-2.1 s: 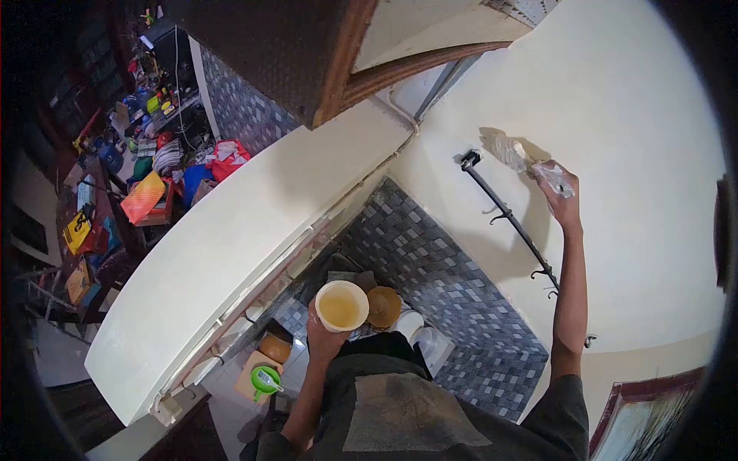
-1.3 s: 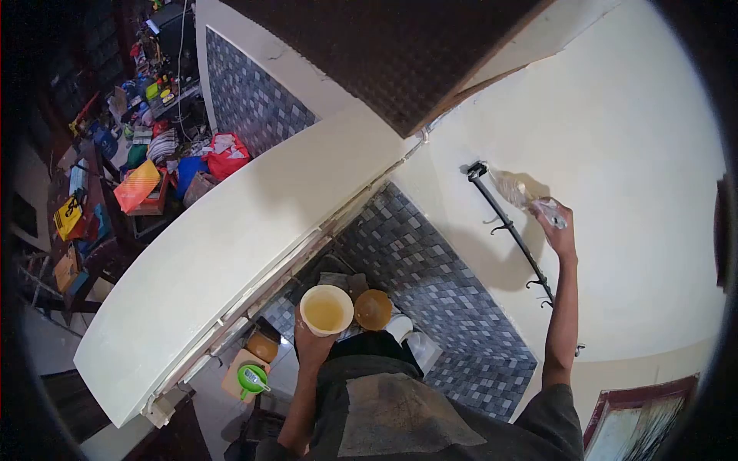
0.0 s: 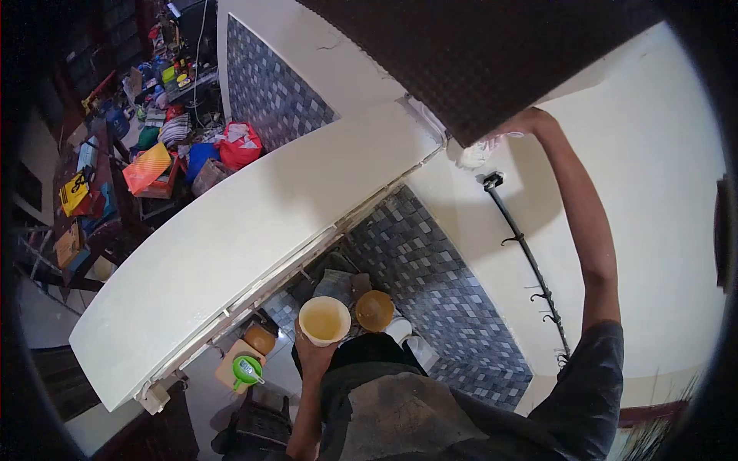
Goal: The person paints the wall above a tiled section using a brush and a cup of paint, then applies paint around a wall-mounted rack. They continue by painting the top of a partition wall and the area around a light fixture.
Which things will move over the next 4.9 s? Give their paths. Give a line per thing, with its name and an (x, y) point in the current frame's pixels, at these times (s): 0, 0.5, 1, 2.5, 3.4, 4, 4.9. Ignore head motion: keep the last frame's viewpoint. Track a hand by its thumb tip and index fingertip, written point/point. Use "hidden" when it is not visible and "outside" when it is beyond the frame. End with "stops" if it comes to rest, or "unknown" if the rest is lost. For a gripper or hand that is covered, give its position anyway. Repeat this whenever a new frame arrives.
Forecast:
paintbrush with plastic-wrapped handle: (479, 150) (478, 153) (490, 145) (513, 143) (482, 156) (502, 145) (540, 210)
plastic paint cup: (324, 322) (327, 324) (328, 326) (332, 324) (334, 328) (342, 325) (349, 319)
left hand: (344, 332)/(313, 311) (348, 334)/(317, 315) (349, 335)/(318, 317) (352, 335)/(321, 315) (353, 342)/(325, 320) (359, 339)/(331, 316) (367, 336)/(343, 310)
right hand: (489, 141)/(485, 108) (489, 135)/(482, 95) (495, 137)/(485, 98) (515, 140)/(512, 108) (484, 155)/(482, 128) (507, 151)/(513, 130) (543, 234)/(547, 222)

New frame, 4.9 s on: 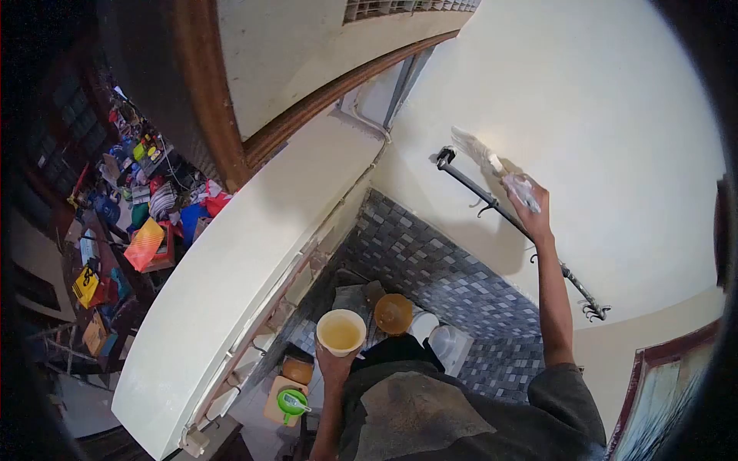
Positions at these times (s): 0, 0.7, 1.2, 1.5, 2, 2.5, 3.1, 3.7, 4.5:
paintbrush with plastic-wrapped handle: (498, 169) (500, 166) (559, 122) (489, 176) (514, 115) (418, 148) (469, 111) (450, 122) (474, 280)
plastic paint cup: (341, 333) (350, 330) (351, 328) (360, 326) (358, 324) (353, 326) (351, 321) (335, 331) (357, 314)
left hand: (362, 345)/(334, 326) (370, 343)/(345, 324) (372, 341)/(347, 322) (381, 341)/(356, 319) (379, 337)/(353, 318) (373, 336)/(350, 321) (372, 332)/(347, 316) (357, 341)/(329, 328) (358, 327)/(335, 298)
right hand: (509, 194)/(510, 180) (517, 172)/(514, 161) (568, 157)/(564, 137) (500, 197)/(494, 185) (516, 150)/(517, 128) (408, 159)/(416, 149) (472, 156)/(463, 137) (452, 122)/(453, 120) (512, 264)/(513, 256)

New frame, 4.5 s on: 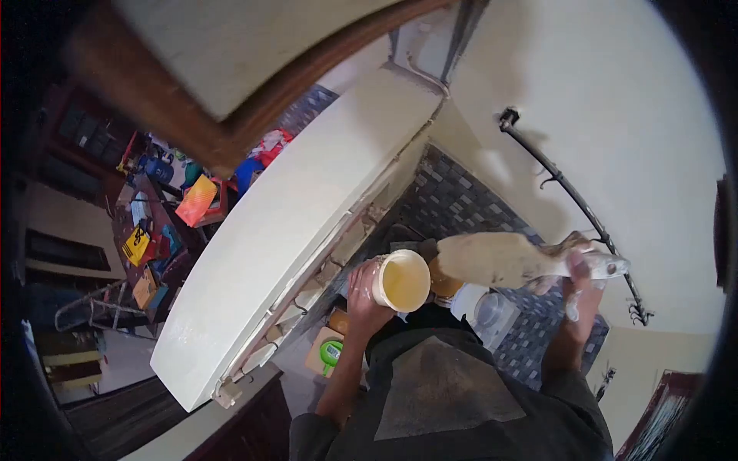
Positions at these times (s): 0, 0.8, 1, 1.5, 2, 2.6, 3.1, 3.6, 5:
paintbrush with plastic-wrapped handle: (528, 263) (587, 303) (585, 311) (579, 309) (568, 242) (540, 98) (527, 82) (530, 86) (511, 103)
plastic paint cup: (402, 281) (502, 297) (513, 301) (508, 298) (455, 269) (396, 266) stops
left hand: (401, 294)/(381, 263) (496, 309)/(493, 281) (505, 311)/(506, 287) (500, 310)/(500, 283) (450, 283)/(441, 250) (401, 284)/(379, 251) stops
right hand: (571, 253)/(573, 243) (598, 300)/(593, 300) (591, 312)/(589, 305) (581, 310)/(578, 306) (592, 258)/(591, 249) (562, 119)/(555, 118) (549, 102)/(545, 99) (546, 102)/(541, 101) (524, 119)/(523, 117)

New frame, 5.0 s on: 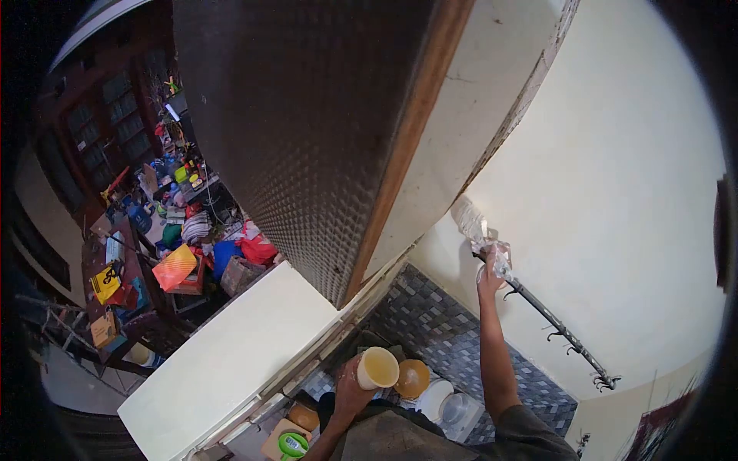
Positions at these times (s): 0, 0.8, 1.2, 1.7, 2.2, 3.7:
paintbrush with plastic-wrapped handle: (483, 235) (485, 233) (487, 232) (483, 234) (482, 233) (524, 195)
right hand: (492, 248)/(492, 246) (495, 249)/(492, 248) (495, 245)/(497, 241) (489, 249)/(491, 246) (490, 247)/(491, 245) (536, 208)/(534, 204)

